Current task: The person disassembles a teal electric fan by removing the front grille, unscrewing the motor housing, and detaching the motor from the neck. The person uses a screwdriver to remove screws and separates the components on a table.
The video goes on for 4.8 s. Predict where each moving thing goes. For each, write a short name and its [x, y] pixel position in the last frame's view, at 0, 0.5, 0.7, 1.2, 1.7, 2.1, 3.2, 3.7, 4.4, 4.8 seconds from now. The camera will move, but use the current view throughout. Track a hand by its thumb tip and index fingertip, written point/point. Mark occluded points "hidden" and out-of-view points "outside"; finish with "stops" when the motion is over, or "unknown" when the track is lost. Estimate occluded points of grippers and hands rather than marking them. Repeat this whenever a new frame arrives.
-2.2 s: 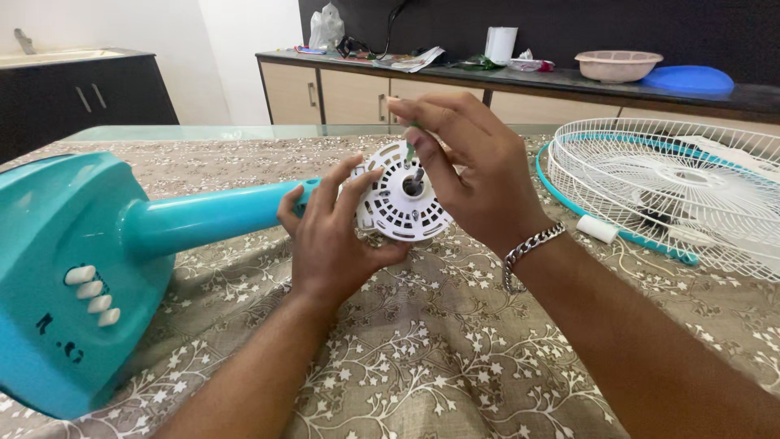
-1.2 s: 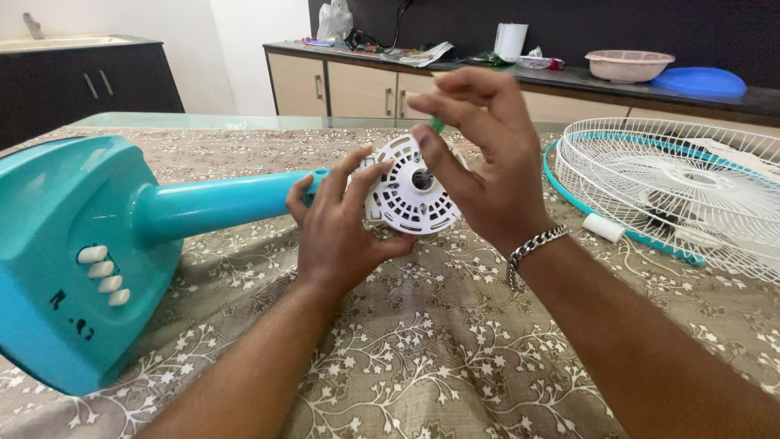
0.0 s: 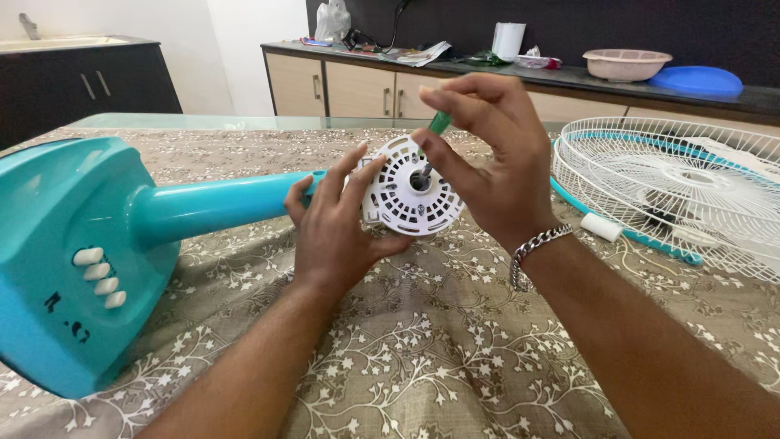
green screwdriver: [438, 126] [450, 130] [439, 123] [441, 118] [449, 115] [451, 126] [440, 115] [484, 84] [431, 133] [423, 128]
right hand: [430, 129]/[428, 95] [425, 139]/[432, 87] [428, 128]/[437, 82] [438, 123]/[439, 89] [447, 119]/[449, 82] [440, 125]/[450, 54] [435, 125]/[434, 80] [459, 84]/[450, 74] [412, 166]/[428, 158] [418, 167]/[423, 154]

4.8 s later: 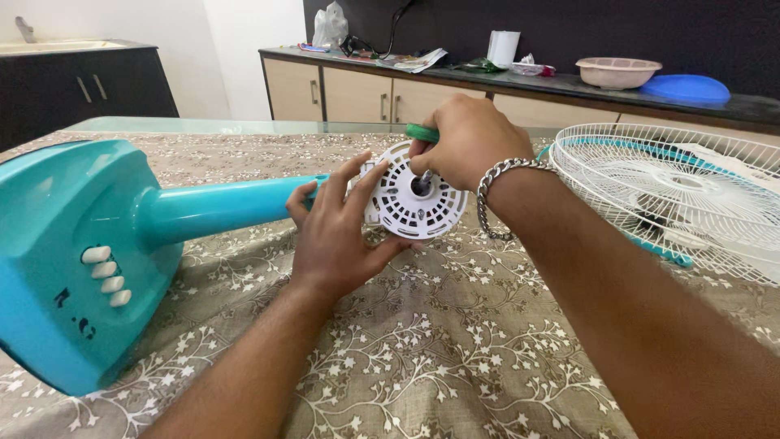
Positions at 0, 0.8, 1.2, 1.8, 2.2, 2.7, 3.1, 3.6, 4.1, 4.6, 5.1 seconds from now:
green screwdriver: [423, 133] [417, 127] [480, 90] [458, 109] [464, 119] [464, 119] [453, 125] [445, 115] [456, 91] [426, 93] [423, 96]
right hand: [418, 170]/[423, 158] [415, 169]/[420, 157] [457, 89]/[446, 104] [469, 91]/[456, 103] [451, 113]/[462, 116] [450, 114]/[459, 115] [430, 126]/[444, 117] [419, 126]/[433, 89] [467, 56]/[461, 48] [415, 70]/[422, 56] [412, 70]/[411, 66]

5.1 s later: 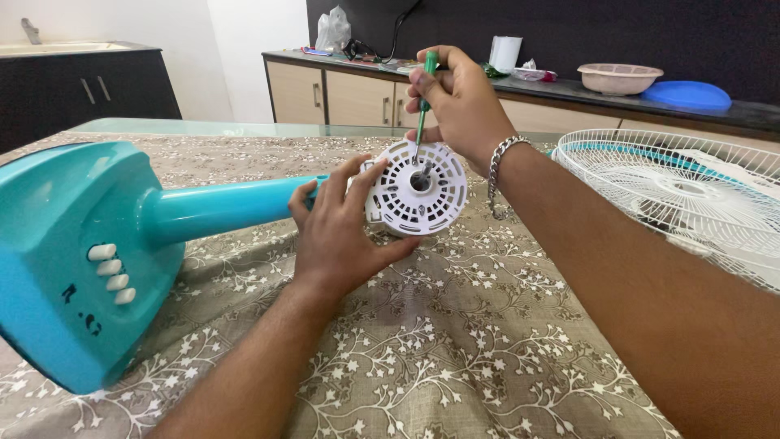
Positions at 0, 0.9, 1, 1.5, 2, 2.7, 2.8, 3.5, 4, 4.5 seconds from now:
green screwdriver: [425, 98] [438, 140] [433, 142] [418, 147] [419, 147] [417, 142] [414, 143] [573, 200] [590, 238] [491, 157]
left hand: [419, 249]/[382, 162] [418, 252]/[378, 162] [417, 251]/[378, 161] [420, 247]/[379, 159] [419, 248]/[377, 159] [419, 251]/[380, 161] [420, 250]/[381, 160] [415, 250]/[375, 160] [417, 253]/[375, 162] [432, 258]/[370, 146]
right hand: [415, 71]/[414, 68] [426, 166]/[426, 151] [422, 167]/[421, 156] [425, 158]/[423, 147] [424, 162]/[422, 146] [415, 158]/[423, 143] [409, 159]/[421, 143] [546, 226]/[557, 230] [563, 258]/[571, 259] [514, 134]/[483, 158]

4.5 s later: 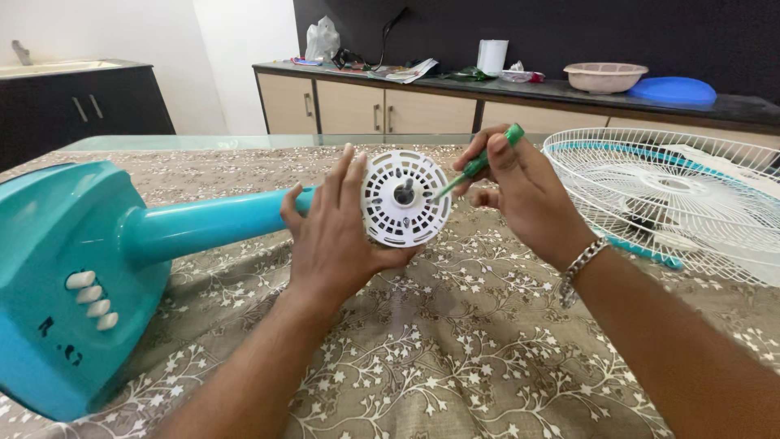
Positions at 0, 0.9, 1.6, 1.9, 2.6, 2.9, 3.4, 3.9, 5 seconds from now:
green screwdriver: [477, 163] [460, 149] [438, 148] [443, 146] [455, 153] [447, 160] [442, 160] [411, 158] [410, 168]
left hand: [424, 264]/[358, 157] [404, 232]/[382, 137] [421, 224]/[390, 133] [419, 229]/[385, 135] [408, 239]/[401, 138] [409, 242]/[407, 137] [409, 244]/[405, 139] [408, 243]/[393, 141] [407, 237]/[393, 143]
right hand: [497, 140]/[469, 164] [473, 127]/[457, 134] [428, 134]/[430, 131] [422, 144]/[439, 112] [502, 113]/[469, 135] [486, 123]/[458, 144] [471, 118]/[448, 141] [395, 150]/[396, 120] [406, 169]/[389, 135]

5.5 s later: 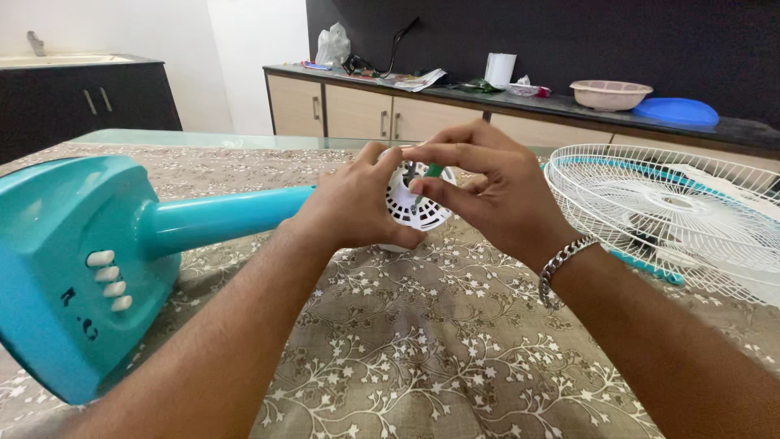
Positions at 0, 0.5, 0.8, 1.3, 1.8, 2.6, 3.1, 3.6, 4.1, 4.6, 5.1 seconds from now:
green screwdriver: [429, 178] [428, 176] [426, 174] [430, 173] [423, 178] [417, 193] [474, 198] [457, 271] [436, 258] [420, 239] [417, 241]
left hand: [417, 246]/[406, 156] [416, 250]/[407, 154] [417, 249]/[412, 152] [418, 250]/[406, 152] [413, 251]/[408, 150] [414, 249]/[409, 157] [415, 258]/[417, 148] [405, 255]/[418, 149] [410, 259]/[419, 151] [407, 255]/[411, 147] [408, 263]/[411, 150]
right hand: [423, 185]/[411, 151] [426, 171]/[412, 132] [421, 176]/[408, 133] [415, 182]/[408, 140] [420, 186]/[407, 148] [433, 195]/[391, 178] [460, 210]/[491, 204] [457, 249]/[441, 274] [438, 248]/[417, 263] [426, 246]/[414, 275] [422, 252]/[415, 281]

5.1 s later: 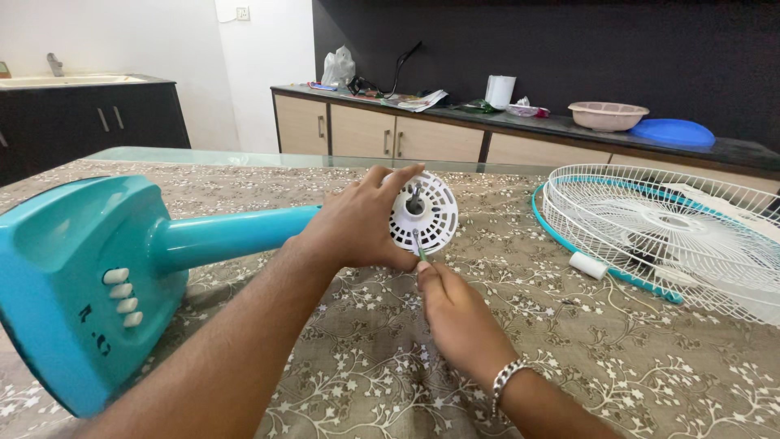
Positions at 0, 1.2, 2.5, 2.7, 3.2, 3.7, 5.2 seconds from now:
green screwdriver: [422, 254] [432, 255] [426, 265] [442, 289] [470, 288] hidden [485, 247]
left hand: [412, 275]/[415, 166] [408, 272]/[419, 170] [422, 290]/[429, 182] [417, 285]/[429, 181] [414, 289]/[431, 186] [423, 280]/[434, 183] [406, 294]/[420, 218]
right hand: [426, 265]/[419, 292] [429, 236]/[401, 241] [431, 272]/[422, 292] [433, 261]/[411, 285] [434, 255]/[428, 256] [428, 262]/[432, 283] [446, 264]/[460, 247]

